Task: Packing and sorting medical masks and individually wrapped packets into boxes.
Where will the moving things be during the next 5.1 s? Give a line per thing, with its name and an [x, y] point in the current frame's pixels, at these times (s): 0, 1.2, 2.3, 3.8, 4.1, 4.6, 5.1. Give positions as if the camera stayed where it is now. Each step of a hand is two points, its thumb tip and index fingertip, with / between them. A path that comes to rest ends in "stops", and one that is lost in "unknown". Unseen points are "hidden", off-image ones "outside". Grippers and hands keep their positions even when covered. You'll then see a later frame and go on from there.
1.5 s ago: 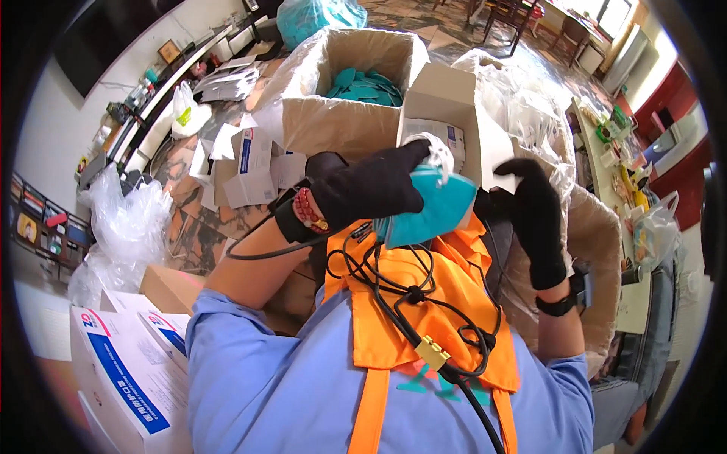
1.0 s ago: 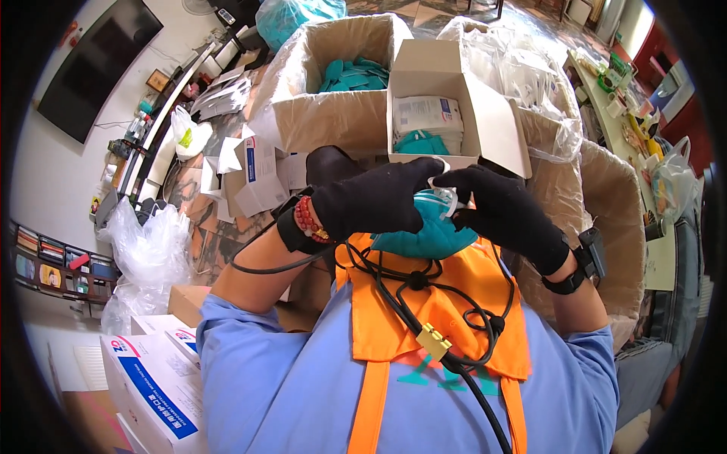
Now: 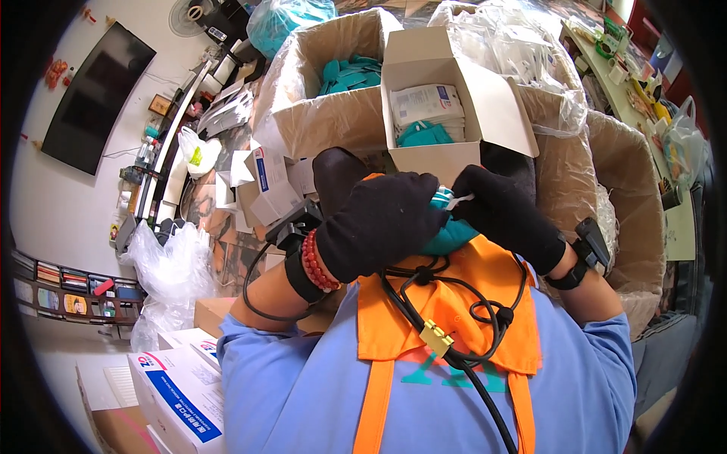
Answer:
stack of teal masks: [445, 227] [436, 205] [417, 181] [430, 219] [399, 167] [416, 193] [403, 170]
bunch of white elastic straps: [457, 201] [456, 164] [436, 141] [434, 186] [432, 250] [460, 179] [431, 285]
left hand: [427, 221]/[430, 199] [452, 155]/[447, 145] [409, 115]/[413, 112] [453, 179]/[450, 155] [408, 138]/[409, 127] [423, 130]/[419, 130] [391, 133]/[389, 119]
right hand: [458, 215]/[461, 197] [451, 207]/[451, 193] [472, 163]/[457, 143] [449, 179]/[433, 178] [438, 271]/[427, 252] [449, 185]/[443, 113] [434, 287]/[416, 271]

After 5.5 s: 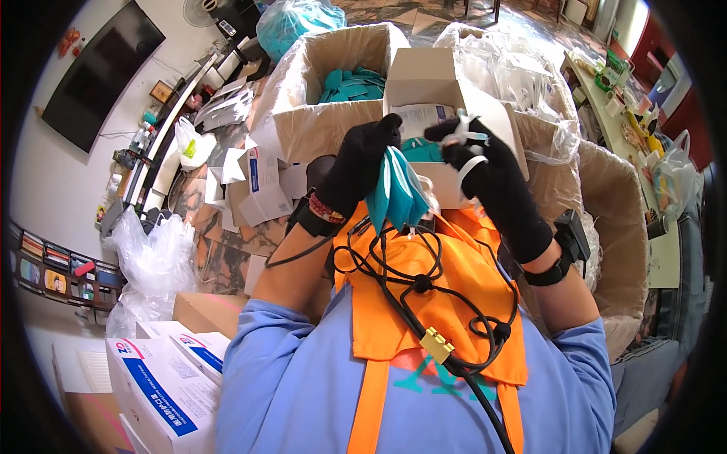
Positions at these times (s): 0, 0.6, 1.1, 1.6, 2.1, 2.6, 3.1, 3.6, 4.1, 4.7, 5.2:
stack of teal masks: [396, 190] [396, 185] [358, 188] [411, 159] [421, 201] [407, 194] [425, 234] [429, 243] [422, 217] [370, 178] [398, 210]
bunch of white elastic straps: [467, 145] [404, 265] [429, 178] [467, 170] [449, 187] [494, 155] [456, 211] [443, 215] [466, 206] [424, 269] [441, 178]
left hand: [389, 118]/[393, 144] [383, 122]/[387, 143] [376, 132]/[386, 156] [347, 99]/[388, 116] [425, 140]/[416, 140] [405, 130]/[391, 137] [429, 191]/[427, 181] [422, 209]/[421, 200] [422, 172]/[420, 161] [365, 146]/[367, 126] [416, 153]/[408, 148]
right hand: [448, 161]/[443, 135] [407, 299]/[392, 275] [403, 187]/[404, 149] [441, 167]/[440, 146] [433, 180]/[435, 160] [474, 177]/[470, 139] [461, 206]/[451, 187] [452, 217]/[444, 195] [459, 201]/[450, 183] [429, 262]/[415, 244] [436, 187]/[433, 143]

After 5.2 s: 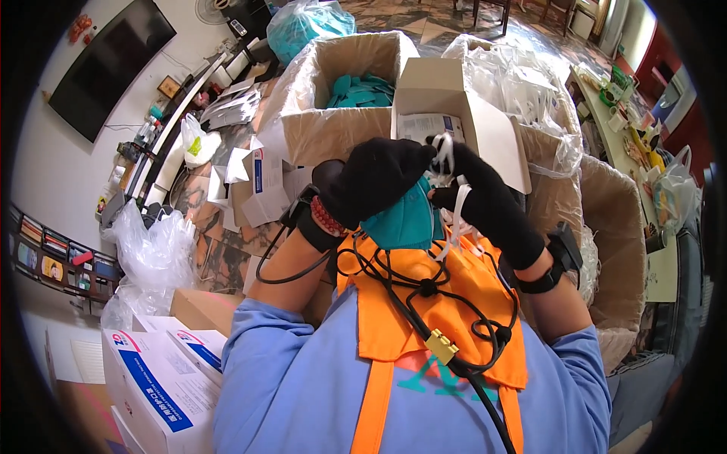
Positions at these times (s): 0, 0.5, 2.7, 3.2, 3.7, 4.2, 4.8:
stack of teal masks: [406, 216] [410, 210] [392, 194] [316, 162] [374, 163] [369, 120] [372, 135]
bunch of white elastic straps: [450, 187] [447, 191] [430, 190] [417, 286] [394, 226] [584, 171] hidden
left hand: [426, 161]/[419, 156] [427, 160]/[425, 152] [396, 155]/[399, 145] [299, 131]/[314, 142] [381, 148]/[389, 144] [355, 119]/[368, 114] [352, 133]/[364, 133]
right hand: [444, 195]/[443, 153] [452, 193]/[442, 170] [422, 172]/[410, 178] [413, 296]/[406, 260] [385, 207]/[399, 164] [620, 142]/[608, 126] [619, 257]/[625, 240]

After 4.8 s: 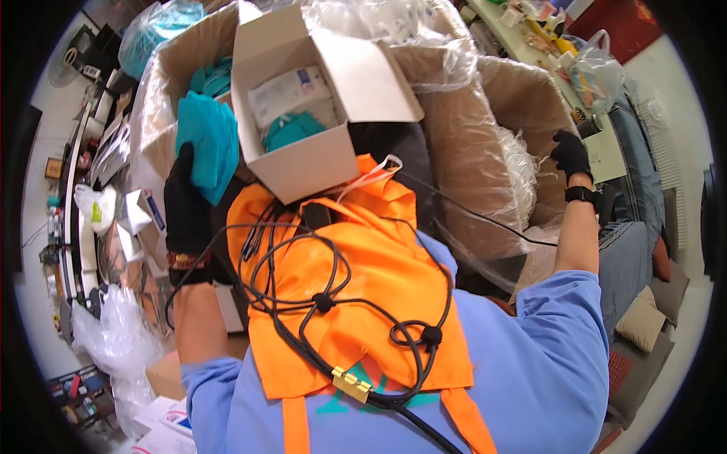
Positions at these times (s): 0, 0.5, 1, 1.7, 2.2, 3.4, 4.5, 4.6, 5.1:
stack of teal masks: [209, 143] [231, 145] [214, 150] [169, 82] hidden hidden hidden hidden hidden
stack of teal masks: [293, 132] [293, 132] [293, 132] [293, 132] [304, 150] [279, 114] [269, 156] [271, 148] [254, 110]
single white elastic strap: [370, 177] [354, 183] [522, 105] hidden hidden hidden hidden hidden hidden
left hand: [185, 155]/[203, 143] [209, 154]/[215, 142] [197, 160]/[205, 148] [156, 93]/[165, 90] [303, 129]/[312, 118] [275, 131]/[256, 84] [254, 160]/[250, 139] [239, 175]/[229, 156] [208, 156]/[198, 130]
right hand: [551, 152]/[552, 133] [381, 170]/[371, 152] [562, 108]/[560, 99] [480, 106]/[488, 106] [342, 145]/[333, 134] [318, 112]/[317, 108] [336, 127]/[316, 126] [333, 130]/[320, 128] [347, 81]/[342, 68]

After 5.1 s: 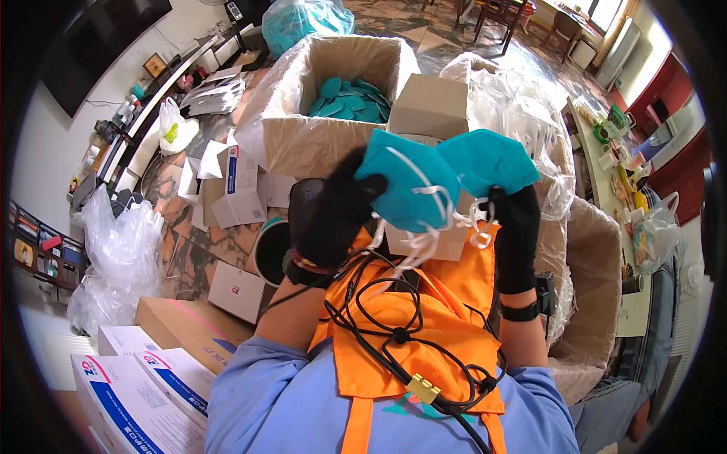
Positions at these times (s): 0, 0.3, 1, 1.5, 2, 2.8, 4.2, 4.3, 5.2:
stack of teal masks: [443, 176] [427, 180] [419, 189] [447, 198] [465, 213] [444, 202] [420, 223] [420, 223] [454, 228]
left hand: [377, 182]/[371, 150] [394, 182]/[394, 163] [400, 181]/[397, 167] [422, 203]/[413, 186] [427, 232]/[431, 219] [417, 181]/[422, 163] [377, 183]/[396, 188] [373, 178]/[397, 188] [445, 237]/[447, 194]
right hand: [503, 189]/[502, 175] [455, 206]/[451, 192] [446, 220]/[444, 200] [481, 191]/[474, 187] [491, 199]/[493, 193] [473, 199]/[480, 169] [459, 203]/[463, 194] [453, 205]/[460, 195] [453, 245]/[460, 233]

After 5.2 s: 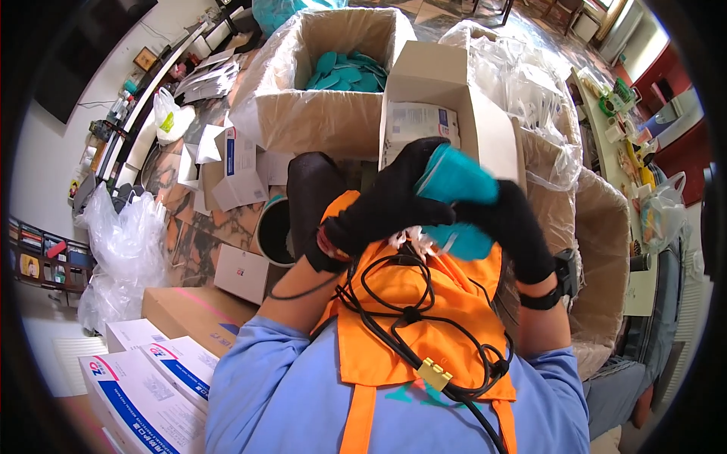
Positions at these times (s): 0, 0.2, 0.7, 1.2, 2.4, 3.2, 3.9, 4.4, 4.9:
stack of teal masks: [457, 197] [519, 166] [544, 150] [577, 174] [575, 197] [513, 127] [542, 122] [550, 123] [524, 122]
left hand: [448, 207]/[448, 162] [428, 201]/[433, 196] [432, 209]/[440, 209] [434, 215]/[435, 220] [361, 204]/[369, 206] [317, 158]/[324, 142] [448, 194]/[460, 210] [444, 197]/[456, 195] [462, 216]/[458, 214]
right hand: [456, 215]/[463, 202] [526, 167]/[519, 159] [557, 147]/[548, 139] [590, 179]/[572, 154] [565, 198]/[556, 179] [520, 158]/[535, 102] [546, 129]/[548, 104] [554, 131]/[559, 102] [537, 128]/[536, 96]

